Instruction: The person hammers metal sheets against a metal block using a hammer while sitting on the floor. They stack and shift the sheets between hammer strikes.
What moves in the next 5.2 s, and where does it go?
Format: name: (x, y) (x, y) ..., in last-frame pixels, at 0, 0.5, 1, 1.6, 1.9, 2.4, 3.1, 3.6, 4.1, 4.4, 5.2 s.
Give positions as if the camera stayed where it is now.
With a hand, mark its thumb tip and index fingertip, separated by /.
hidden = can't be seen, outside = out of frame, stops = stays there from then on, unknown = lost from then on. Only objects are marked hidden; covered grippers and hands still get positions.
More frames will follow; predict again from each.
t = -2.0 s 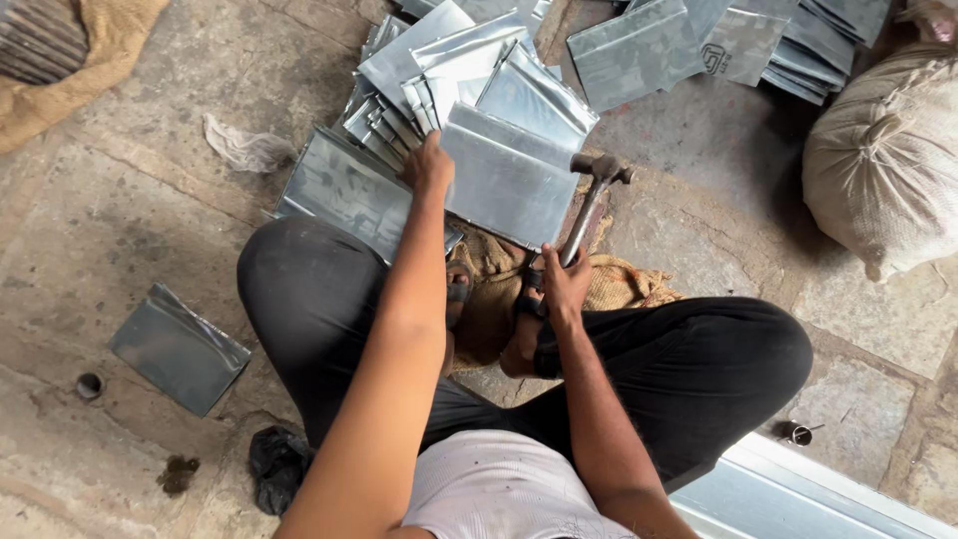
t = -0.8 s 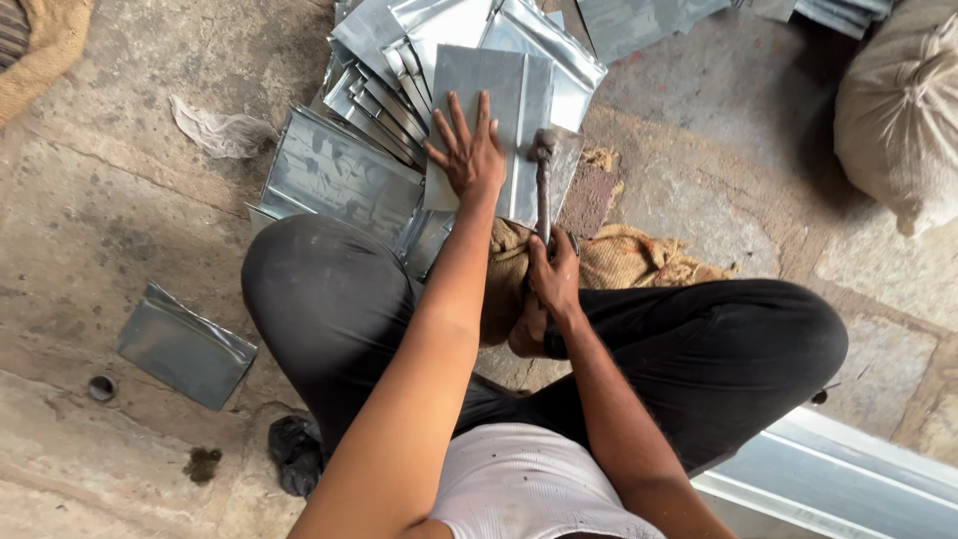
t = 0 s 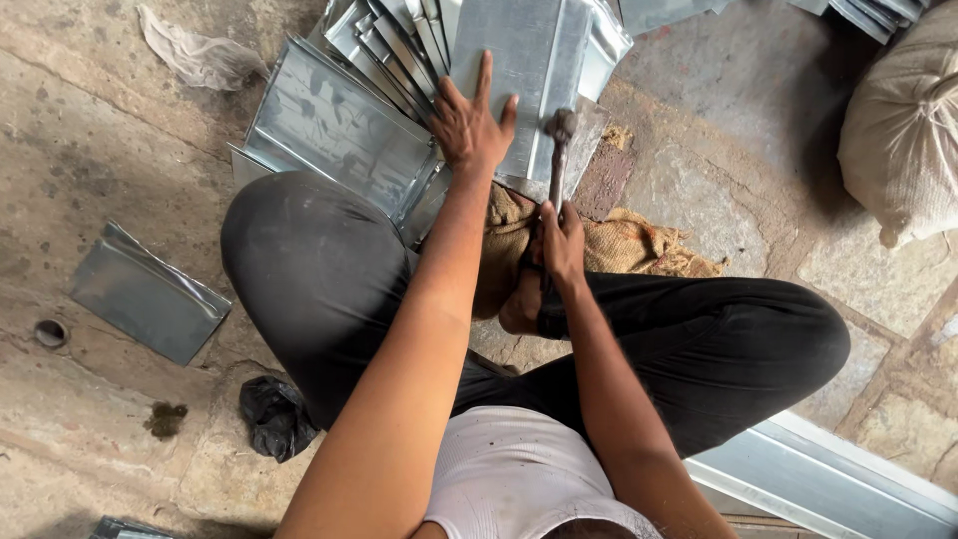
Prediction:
hammer: (558, 162) (556, 167) (573, 181) (774, 247) (682, 270) (837, 286) (731, 259) (849, 300) (818, 225) (564, 183) (614, 177)
ridged galvanized metal sheet: (518, 82) (521, 88) (518, 91) (519, 93) (519, 104) (521, 95) stops
left hand: (512, 97)/(482, 53) (506, 99)/(482, 60) (499, 95)/(478, 61) (499, 99)/(479, 64) (496, 98)/(477, 66) (498, 95)/(478, 60) (498, 97)/(478, 59) (495, 98)/(477, 57) (496, 110)/(483, 63) (487, 110)/(477, 59) (489, 120)/(480, 69)
right hand: (550, 204)/(546, 220) (563, 199)/(547, 226) (568, 221)/(554, 243) (737, 258)/(716, 260) (597, 227)/(588, 237) (741, 263)/(699, 238) (670, 244)/(651, 231) (753, 268)/(710, 247) (749, 266)/(705, 248) (591, 215)/(578, 236) (620, 232)/(597, 253)

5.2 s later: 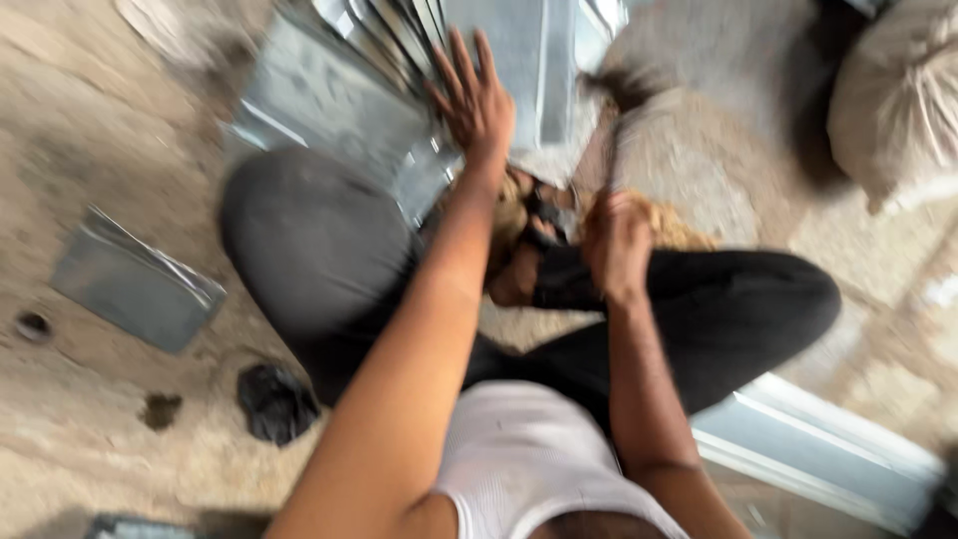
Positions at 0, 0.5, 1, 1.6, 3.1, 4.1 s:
hammer: (618, 138) (576, 143) (578, 136) (564, 118) (688, 118) (658, 111)
ridged galvanized metal sheet: (513, 52) (506, 34) (502, 42) (506, 19) (499, 51) (469, 24)
left hand: (483, 81)/(473, 26) (480, 69)/(468, 13) (480, 72)/(469, 16) (479, 77)/(471, 11) (483, 117)/(513, 53) (490, 83)/(513, 57)
right hand: (625, 195)/(601, 217) (584, 193)/(567, 220) (589, 183)/(578, 212) (574, 159)/(565, 183) (658, 155)/(628, 172) (630, 158)/(604, 176)

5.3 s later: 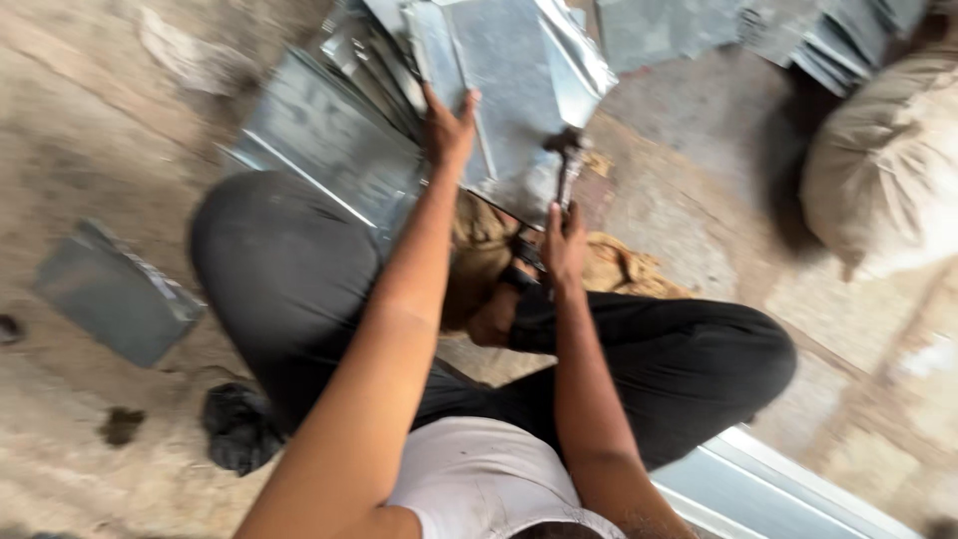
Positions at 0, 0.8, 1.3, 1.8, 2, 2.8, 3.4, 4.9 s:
hammer: (564, 172) (509, 193) (725, 248) (559, 172) (765, 204) (771, 309) (793, 373) (571, 209)
ridged galvanized metal sheet: (491, 87) (505, 86) (514, 88) (518, 90) (515, 84) (510, 94) (513, 97) (522, 109)
left hand: (477, 90)/(423, 80) (462, 88)/(445, 81) (473, 89)/(454, 85) (472, 90)/(461, 84) (473, 84)/(453, 76) (471, 95)/(452, 87) (469, 95)/(453, 89) (472, 97)/(466, 100)
right hand: (557, 211)/(568, 202) (512, 235)/(524, 212) (687, 318)/(661, 260) (557, 217)/(552, 243) (698, 240)/(659, 228) (674, 280)/(649, 251) (672, 314)/(642, 283) (538, 255)/(548, 275)

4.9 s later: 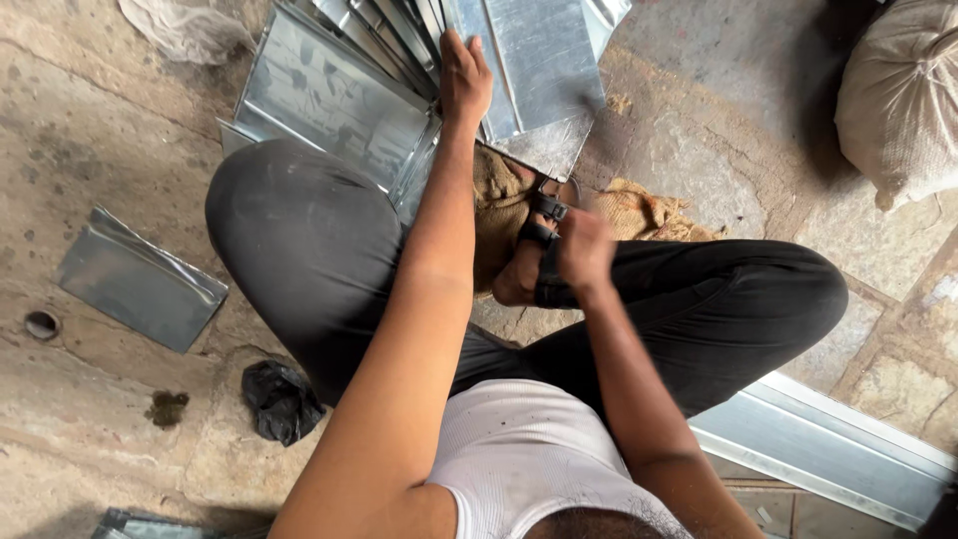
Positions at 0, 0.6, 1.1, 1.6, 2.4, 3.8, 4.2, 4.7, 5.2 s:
hammer: (590, 157) (625, 184) (822, 296) (796, 179) (829, 254) (596, 150) (619, 157) (551, 158) (621, 156)
ridged galvanized metal sheet: (527, 51) (532, 53) (525, 54) (529, 48) (522, 54) (528, 52) (524, 53) (527, 43) (515, 28)
left hand: (473, 39)/(465, 44) (472, 43)/(463, 42) (467, 45)/(456, 40) (469, 45)/(463, 48) (467, 45)/(462, 51) (473, 40)/(455, 34) (473, 40)/(450, 36) (469, 38)/(456, 38) outside
right hand: (557, 209)/(566, 230) (589, 215)/(571, 232) (674, 267)/(645, 245) (714, 238)/(673, 229) (703, 223)/(667, 199) (584, 204)/(585, 219) (594, 208)/(579, 225) (560, 210)/(561, 222) (607, 200)/(591, 214)

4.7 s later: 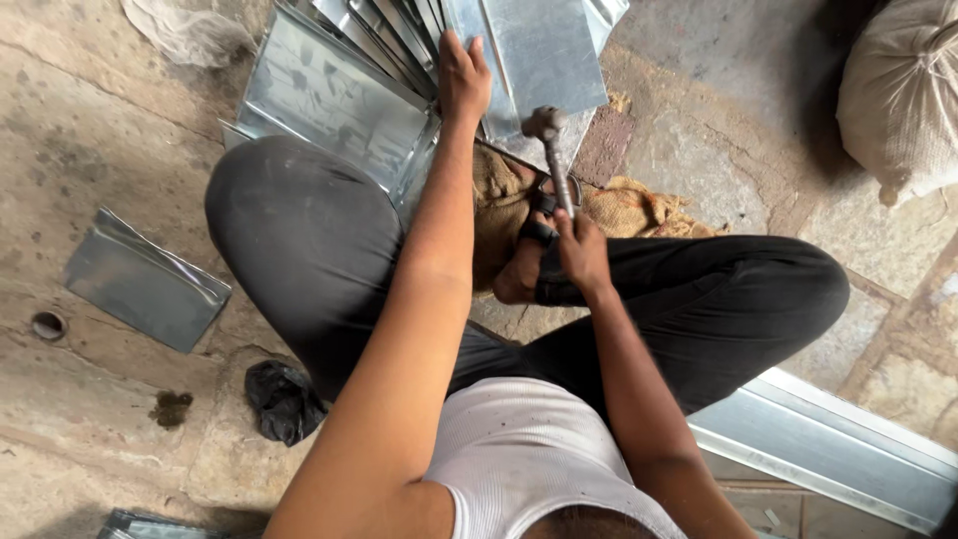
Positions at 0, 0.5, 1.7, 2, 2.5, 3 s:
hammer: (554, 162) (623, 161) (668, 164) (592, 163) (543, 166) (801, 258)
ridged galvanized metal sheet: (531, 49) (519, 35) (491, 72) (484, 62) (507, 78) (513, 71)
left hand: (475, 44)/(462, 45) (491, 3)/outside (446, 56)/(408, 60) (454, 41)/(400, 50) (461, 37)/(415, 42) (468, 35)/(433, 35)
right hand: (562, 213)/(564, 226) (609, 204)/(594, 218) (628, 221)/(606, 228) (582, 218)/(568, 236) (547, 211)/(549, 222) (689, 284)/(649, 268)

